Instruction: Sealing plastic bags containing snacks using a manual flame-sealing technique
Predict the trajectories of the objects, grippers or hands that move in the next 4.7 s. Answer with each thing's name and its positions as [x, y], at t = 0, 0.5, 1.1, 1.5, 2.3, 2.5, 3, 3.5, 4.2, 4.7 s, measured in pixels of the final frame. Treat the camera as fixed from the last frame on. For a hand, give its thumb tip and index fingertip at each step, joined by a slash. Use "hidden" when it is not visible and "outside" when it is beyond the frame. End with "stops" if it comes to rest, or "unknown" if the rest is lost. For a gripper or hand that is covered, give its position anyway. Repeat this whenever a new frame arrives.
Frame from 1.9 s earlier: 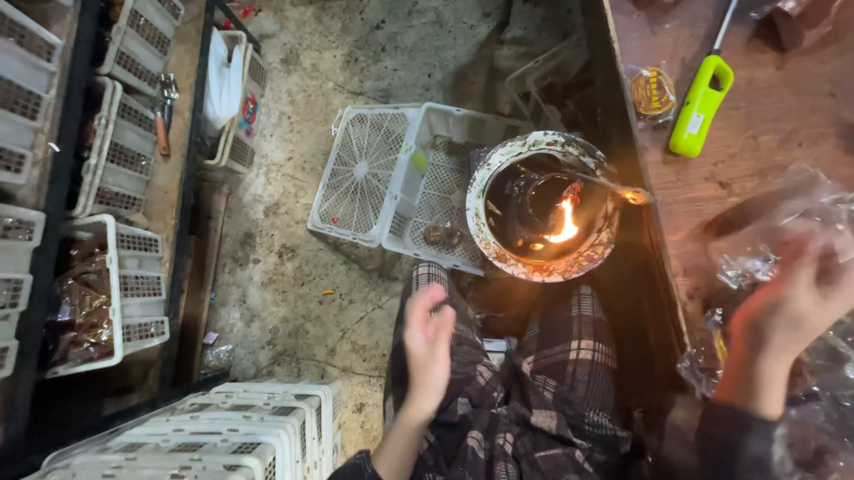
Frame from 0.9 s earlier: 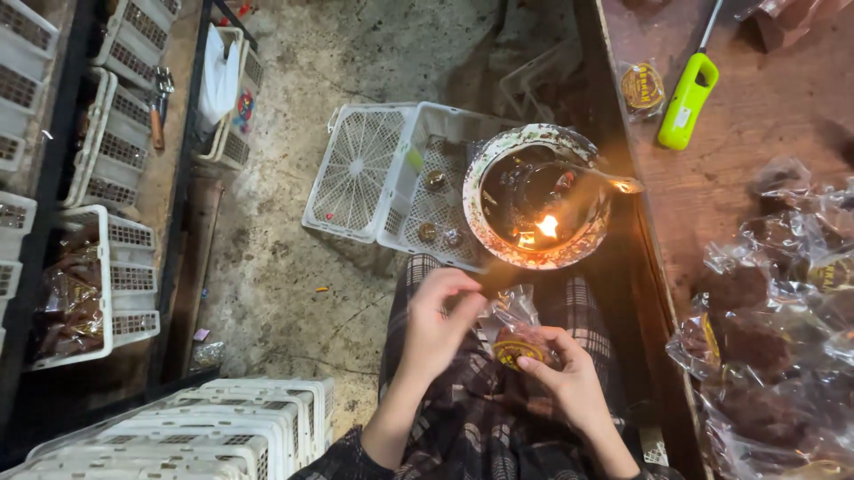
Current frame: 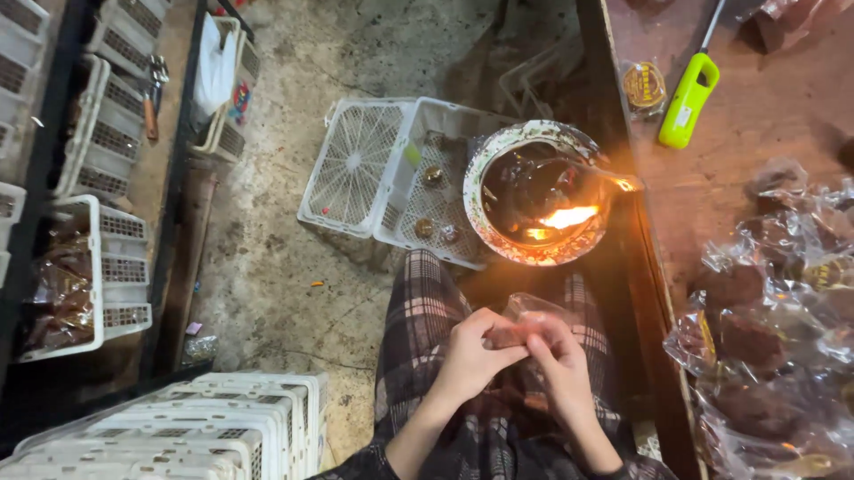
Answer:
brown snack in clear bag with gold label: [520, 333] [521, 336] [513, 356] [547, 277] [556, 340] [536, 323] [479, 303] hidden hidden hidden
brown snack in clear bag with gold label: [731, 285] [731, 285] [731, 285] [731, 285] [731, 285] [731, 285] [731, 285] [740, 281] [627, 286] [594, 298]
left hand: [524, 351]/[511, 339] [508, 319]/[510, 328] [519, 322]/[518, 319] [489, 312]/[496, 342] [547, 337]/[558, 320] [531, 338]/[531, 308] [474, 312]/[465, 286] [437, 319]/[394, 298] outside/[380, 472] unknown
right hand: [532, 342]/[528, 321] [557, 334]/[534, 334] [521, 343]/[513, 345] [562, 257]/[565, 257] [548, 339]/[559, 345] [544, 326]/[556, 336] [594, 311]/[588, 297] [716, 299]/[777, 263] [642, 298]/[662, 262] [602, 313]/[613, 279]

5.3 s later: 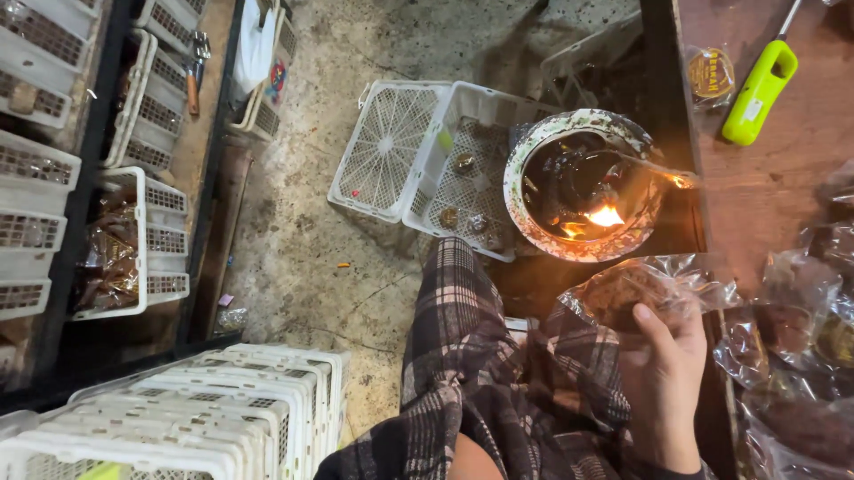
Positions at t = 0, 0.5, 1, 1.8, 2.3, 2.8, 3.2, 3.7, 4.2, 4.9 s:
brown snack in clear bag with gold label: [638, 293] [627, 302] [572, 335] [573, 368] [559, 351] [576, 328] [565, 334] [543, 361] [592, 278] [576, 306]
left hand: outside [610, 357]/[606, 288] [573, 329]/[575, 313] [569, 334]/[569, 316] [551, 324]/[545, 292] [565, 324]/[557, 326] [553, 308]/[549, 337] [559, 316]/[551, 318] [521, 300]/[519, 288] [544, 287]/[577, 302]
right hand: [639, 316]/[658, 280] [611, 329]/[623, 290] [585, 338]/[589, 339] [579, 337]/[576, 332] [606, 365]/[613, 367] [590, 331]/[575, 323] [579, 327]/[596, 320] [542, 347]/[537, 338] [598, 247]/[605, 261] [595, 279]/[593, 278]

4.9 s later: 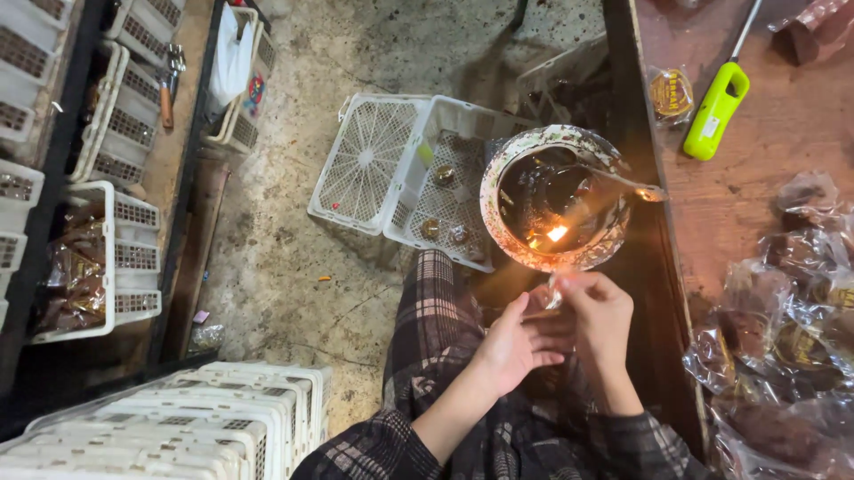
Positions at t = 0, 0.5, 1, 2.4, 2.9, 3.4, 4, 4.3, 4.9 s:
brown snack in clear bag with gold label: [550, 313] [545, 306] [542, 310] hidden [445, 199] stops
brown snack in clear bag with gold label: [747, 329] [747, 329] [747, 329] [612, 333] [533, 328] [527, 309] [541, 344] [538, 344] [520, 374]
left hand: [518, 295]/[552, 309] [536, 297]/[542, 266] [564, 356]/[536, 287] [484, 291]/[491, 272] [515, 305]/[518, 315] [528, 324]/[530, 308] [532, 334]/[529, 332] [528, 330]/[531, 332] [536, 341]/[533, 337]
right hand: [568, 286]/[566, 284] [538, 330]/[551, 330] [544, 309]/[577, 289] [648, 335]/[646, 340] [566, 337]/[558, 335] [566, 337]/[572, 308] [549, 343]/[545, 334] [557, 333]/[558, 318] [526, 361]/[515, 366]

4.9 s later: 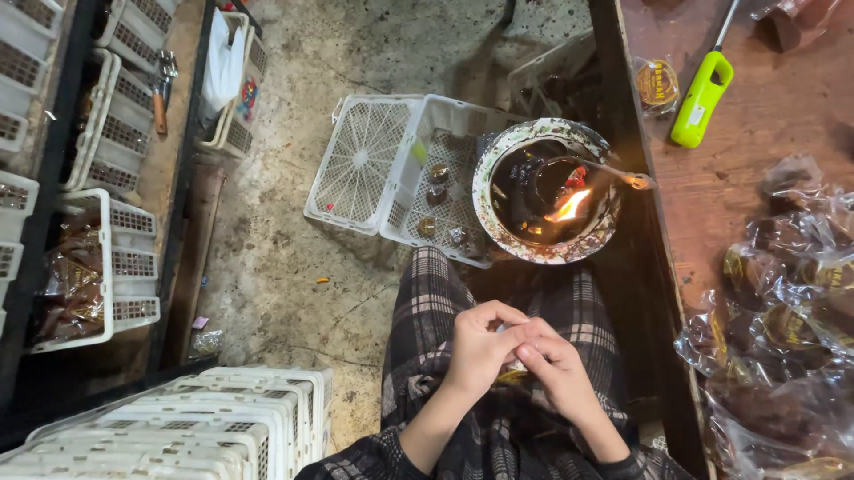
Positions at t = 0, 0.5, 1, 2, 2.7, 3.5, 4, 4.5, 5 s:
brown snack in clear bag with gold label: [514, 363] [498, 351] [557, 285] [547, 313] [570, 304] [532, 324] [432, 223] stops
brown snack in clear bag with gold label: hidden hidden hidden hidden [847, 379] [847, 379] [817, 326] [697, 330] [535, 335]
left hand: [530, 331]/[527, 327] [496, 311]/[486, 310] [507, 308]/[503, 302] [538, 296]/[547, 291] [560, 329]/[550, 286] [495, 308]/[510, 306] [419, 263]/[422, 244] [476, 304]/[484, 291] [527, 304]/[532, 295]
right hand: [521, 351]/[511, 357] [513, 348]/[504, 342] [561, 259]/[562, 266] [548, 289]/[556, 295] [575, 289]/[598, 295] [533, 324]/[544, 291] [804, 313]/[834, 278] unknown

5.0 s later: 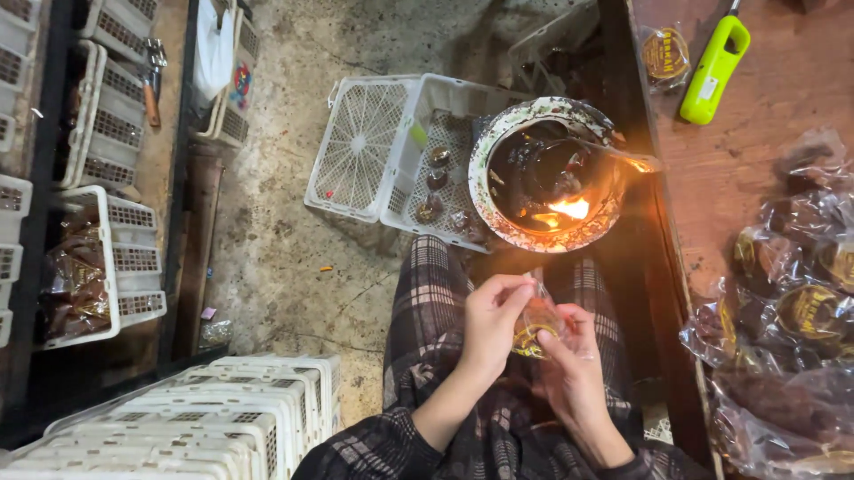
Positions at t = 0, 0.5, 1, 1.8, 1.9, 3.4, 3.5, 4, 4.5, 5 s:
brown snack in clear bag with gold label: [534, 327] [538, 338] [539, 338] [540, 345] [541, 338] [517, 352] [510, 352] [555, 273] [550, 270] [548, 315]
left hand: [529, 293]/[534, 284] [543, 306]/[528, 272] [540, 326]/[535, 283] [549, 330]/[530, 332] [538, 324]/[524, 322] [527, 305]/[524, 309] [508, 291]/[504, 302] [479, 300]/[482, 319] [528, 313]/[543, 318] [535, 300]/[547, 299]
right hand: [542, 340]/[561, 308] [549, 354]/[555, 305] [577, 329]/[580, 326] [564, 334]/[570, 335] [565, 333]/[574, 339] [523, 333]/[520, 338] [516, 336]/[515, 343] [562, 248]/[565, 260] [565, 244]/[558, 244] [551, 316]/[547, 322]

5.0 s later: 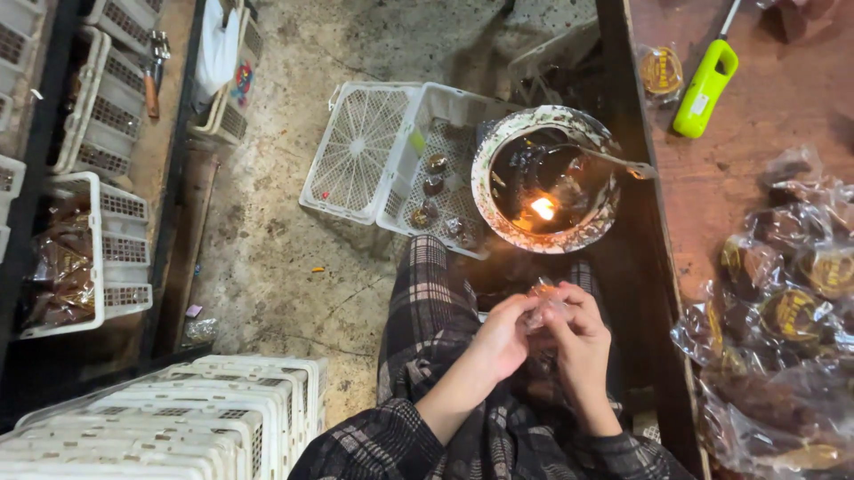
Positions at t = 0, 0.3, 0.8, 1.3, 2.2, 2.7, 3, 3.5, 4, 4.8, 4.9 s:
brown snack in clear bag with gold label: [544, 313] [550, 297] [549, 321] [420, 233] [453, 226] stops
brown snack in clear bag with gold label: [751, 264] [751, 264] [751, 264] [743, 257] [776, 286] [528, 325] [516, 334] [526, 336] [552, 320] [517, 311] [520, 314]
left hand: [532, 299]/[543, 299] [549, 309]/[549, 272] [544, 332]/[547, 294] [419, 247]/[402, 219] [459, 289]/[465, 265] [541, 322]/[542, 308] [523, 302]/[525, 286] [521, 308]/[526, 303] [539, 332]/[533, 307] [532, 338]/[523, 281] [531, 343]/[523, 277]
right hand: [547, 315]/[543, 320] [550, 300]/[551, 314] [568, 299]/[564, 289] [713, 271]/[753, 243] [765, 319]/[802, 265] [534, 352]/[548, 289] [515, 352]/[514, 320] [547, 329]/[542, 327] [585, 310]/[572, 294] [555, 336]/[559, 298] [560, 340]/[580, 288]

